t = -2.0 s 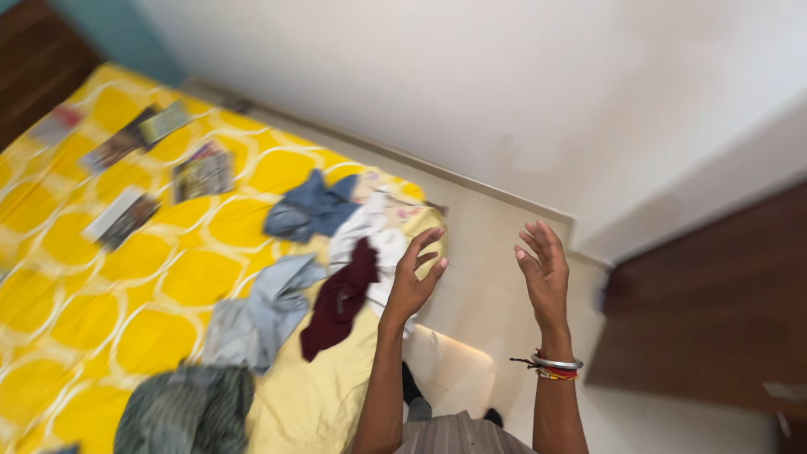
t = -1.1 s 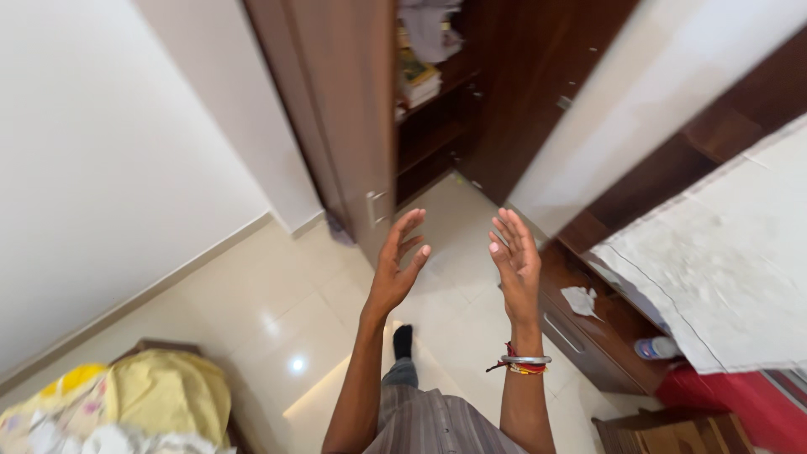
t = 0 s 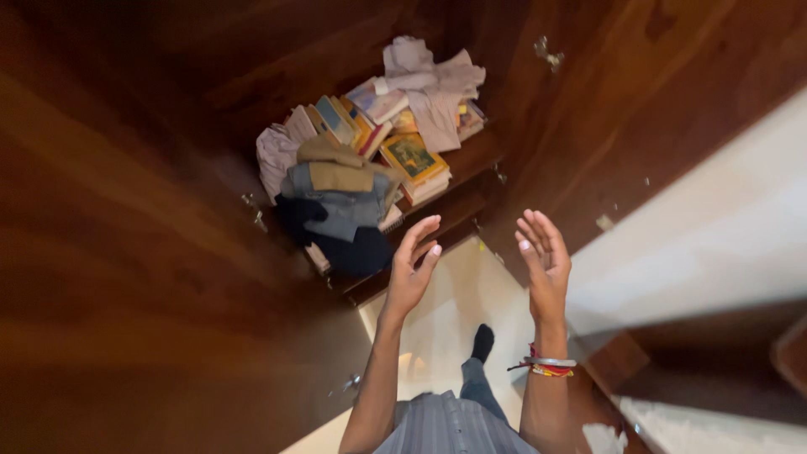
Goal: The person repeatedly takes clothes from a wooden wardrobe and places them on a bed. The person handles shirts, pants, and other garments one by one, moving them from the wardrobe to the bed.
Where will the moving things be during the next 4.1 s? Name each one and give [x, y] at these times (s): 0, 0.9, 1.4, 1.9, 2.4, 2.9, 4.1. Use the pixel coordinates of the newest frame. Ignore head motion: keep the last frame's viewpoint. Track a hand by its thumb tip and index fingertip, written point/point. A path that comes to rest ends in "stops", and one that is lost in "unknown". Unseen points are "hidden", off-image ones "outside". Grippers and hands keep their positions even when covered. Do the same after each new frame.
light striped shirt: [432, 88] [432, 88] [454, 81] [414, 42] [374, 147] [350, 245] outside
left hand: [438, 249]/[435, 219] [412, 89]/[397, 67] [397, 62]/[387, 46] [397, 64]/[366, 53] [354, 134]/[341, 134] [338, 255]/[302, 262] outside
right hand: [524, 242]/[536, 215] [473, 57]/[470, 43] [420, 63]/[414, 51] outside [392, 48]/[374, 15] [369, 158]/[350, 151] outside

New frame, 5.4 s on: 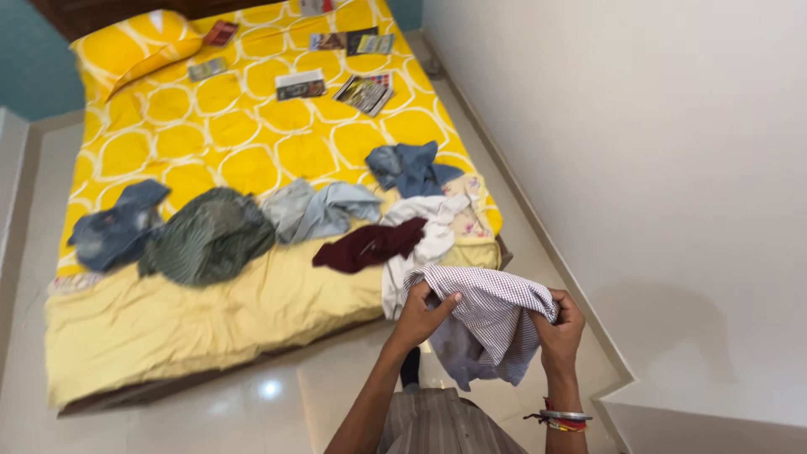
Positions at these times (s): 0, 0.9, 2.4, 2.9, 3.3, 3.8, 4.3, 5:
light striped shirt: [487, 318] [420, 164] [396, 174] stops
left hand: [459, 297]/[459, 285] [429, 186]/[418, 172] [456, 246]/[472, 226] outside outside outside outside outside
right hand: [531, 303]/[537, 291] [467, 184]/[466, 168] [525, 320]/[563, 317] outside outside outside outside outside

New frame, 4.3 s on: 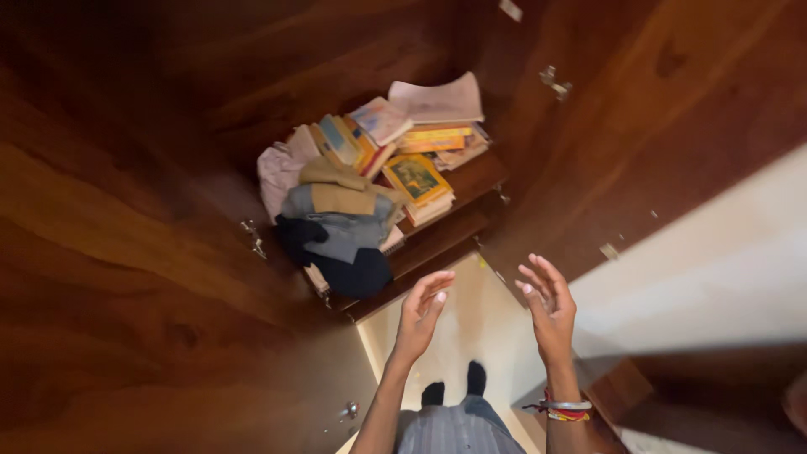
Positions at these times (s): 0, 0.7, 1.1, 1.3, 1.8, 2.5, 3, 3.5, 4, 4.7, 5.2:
dark navy garment: [340, 265] [340, 265] [340, 265] [340, 265] [311, 232] [254, 220] [298, 242] [335, 315] [365, 384] outside outside
left hand: [443, 296]/[447, 276] [407, 172]/[400, 156] [366, 148]/[351, 131] [333, 169]/[311, 159] [276, 183]/[272, 192] [194, 139]/[194, 148] [220, 208]/[212, 208] [325, 398]/[322, 403] outside outside outside
right hand: [527, 286]/[539, 258] [487, 144]/[485, 126] [419, 107]/[412, 94] [372, 107]/[361, 95] [320, 174]/[304, 169] [308, 197]/[288, 190] [291, 173]/[293, 171] [294, 236]/[290, 237] [296, 447]/[302, 445] outside outside

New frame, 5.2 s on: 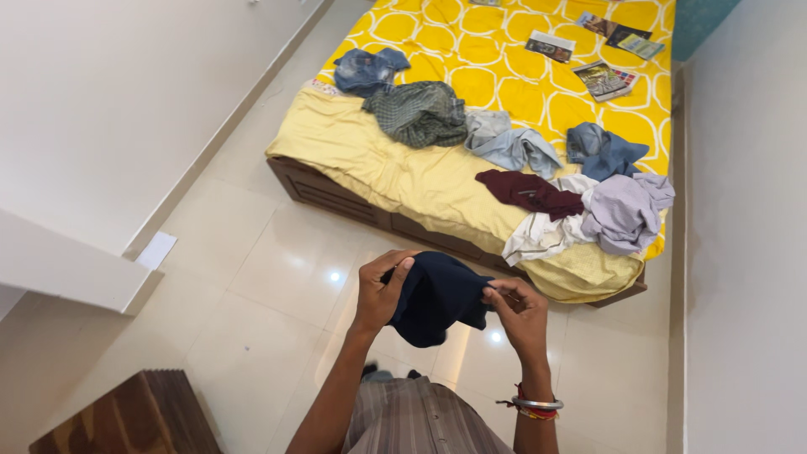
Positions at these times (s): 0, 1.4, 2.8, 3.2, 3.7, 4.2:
dark navy garment: [436, 295] [400, 80] [412, 135] stops
left hand: [413, 259]/[422, 254] [418, 54]/[416, 51] [422, 137]/[445, 134] [403, 262]/[425, 267] outside outside
right hand: [487, 292]/[488, 281] [456, 103]/[459, 94] [429, 215]/[456, 227] [371, 349]/[395, 375] outside outside

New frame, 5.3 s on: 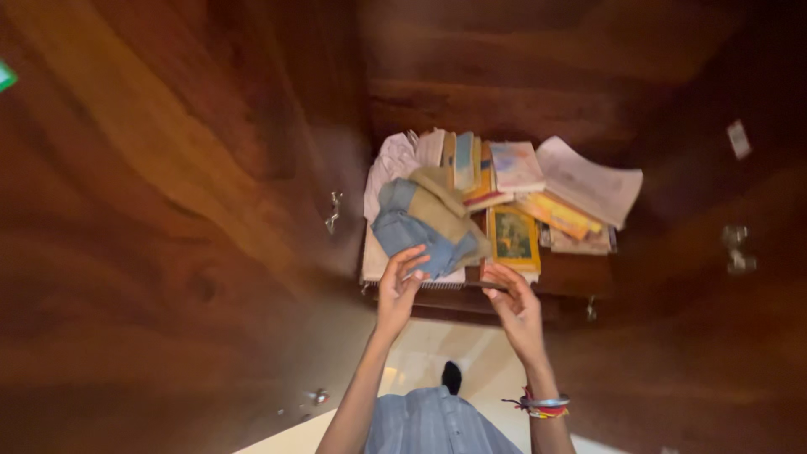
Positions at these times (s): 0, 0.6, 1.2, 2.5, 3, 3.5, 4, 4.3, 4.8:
blue jeans: [410, 236] [410, 236] [430, 235] [392, 350] outside outside outside outside outside
left hand: [421, 270]/[418, 249] [407, 212]/[400, 189] [418, 184]/[396, 161] [373, 347]/[372, 349] outside outside outside outside outside
right hand: [490, 291]/[494, 264] [431, 231]/[425, 212] [460, 171]/[456, 149] [393, 331]/[379, 327] outside outside outside outside outside

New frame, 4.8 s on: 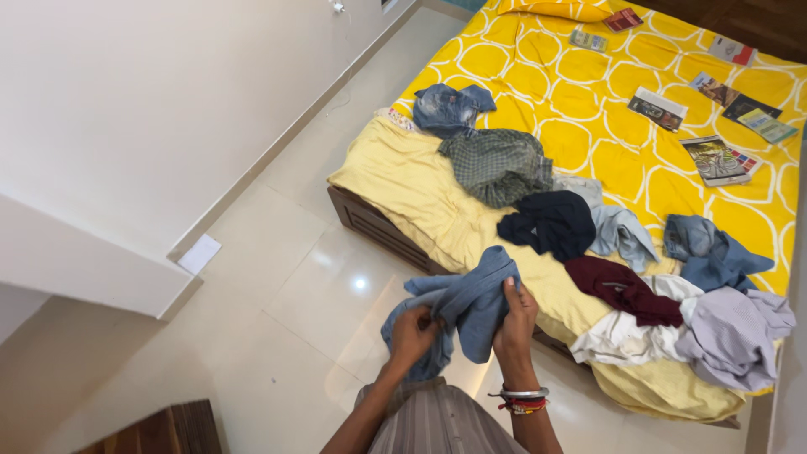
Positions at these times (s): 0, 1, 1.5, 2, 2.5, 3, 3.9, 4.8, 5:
blue jeans: [454, 309] [371, 171] [381, 94] [387, 89] [387, 89] [387, 89] hidden hidden hidden
left hand: [442, 320]/[435, 317] [374, 81]/[374, 79] [401, 30]/[406, 23] [404, 34]/[409, 34] [403, 73]/[416, 65] [403, 184]/[425, 178] outside outside outside
right hand: [511, 280]/[499, 275] [469, 96]/[472, 96] [407, 66]/[409, 47] [457, 84]/[475, 75] [438, 136]/[467, 135] [406, 268]/[433, 286] outside outside outside

